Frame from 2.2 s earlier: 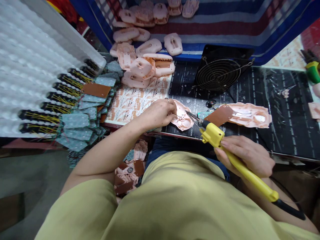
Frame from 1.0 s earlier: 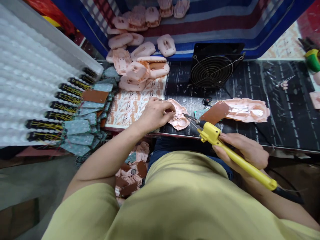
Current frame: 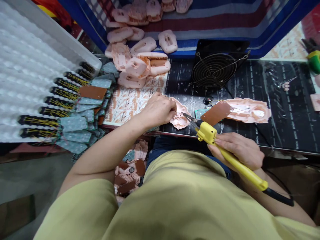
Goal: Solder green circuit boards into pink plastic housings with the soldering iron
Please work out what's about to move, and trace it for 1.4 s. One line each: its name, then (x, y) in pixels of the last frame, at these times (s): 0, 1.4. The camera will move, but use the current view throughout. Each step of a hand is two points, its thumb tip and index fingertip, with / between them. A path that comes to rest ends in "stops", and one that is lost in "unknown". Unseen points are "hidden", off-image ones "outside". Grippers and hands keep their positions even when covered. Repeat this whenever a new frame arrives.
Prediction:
yellow soldering iron: (218, 143) (183, 114)
pink plastic housing: (178, 113) (171, 109)
left hand: (172, 111)/(171, 114) (160, 111)/(158, 108)
right hand: (208, 145)/(214, 145) (173, 135)/(177, 123)

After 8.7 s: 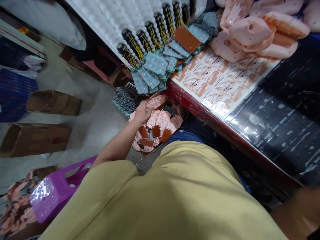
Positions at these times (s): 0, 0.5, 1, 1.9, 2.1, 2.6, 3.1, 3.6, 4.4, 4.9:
pink plastic housing: (157, 102) (142, 100) (173, 85) (274, 109) (270, 111) (279, 115) (276, 115) (279, 112) (281, 117) (284, 117)
green circuit board: hidden hidden hidden outside outside outside outside (319, 146) (316, 148) outside
left hand: (152, 108)/(150, 101) (142, 107)/(133, 99) (176, 106)/(161, 85) (276, 111)/(285, 95) (291, 110)/(286, 107) (286, 124)/(277, 123) (281, 126)/(271, 123) (284, 124)/(273, 122) (277, 130)/(269, 129) (282, 131)/(269, 131)

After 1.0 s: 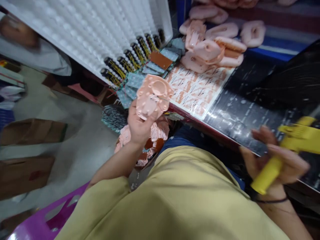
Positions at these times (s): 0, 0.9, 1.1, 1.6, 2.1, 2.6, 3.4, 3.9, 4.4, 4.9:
yellow soldering iron: hidden outside outside outside (304, 138) (300, 137) (298, 137) outside outside (313, 189)
pink plastic housing: (153, 97) (236, 106) (235, 108) (243, 110) (242, 110) (242, 108) (245, 111) (247, 111) (243, 111) (243, 111)
green circuit board: hidden (274, 133) (278, 134) (281, 131) (275, 129) (272, 129) (271, 131) (289, 133) stops
left hand: (158, 114)/(143, 99) (237, 107)/(241, 94) (249, 104)/(246, 103) (249, 116)/(244, 117) (247, 118)/(240, 117) (248, 116)/(241, 116) (245, 122)/(240, 122) (248, 122)/(240, 124) (243, 121)/(240, 124) (245, 121)/(242, 123)

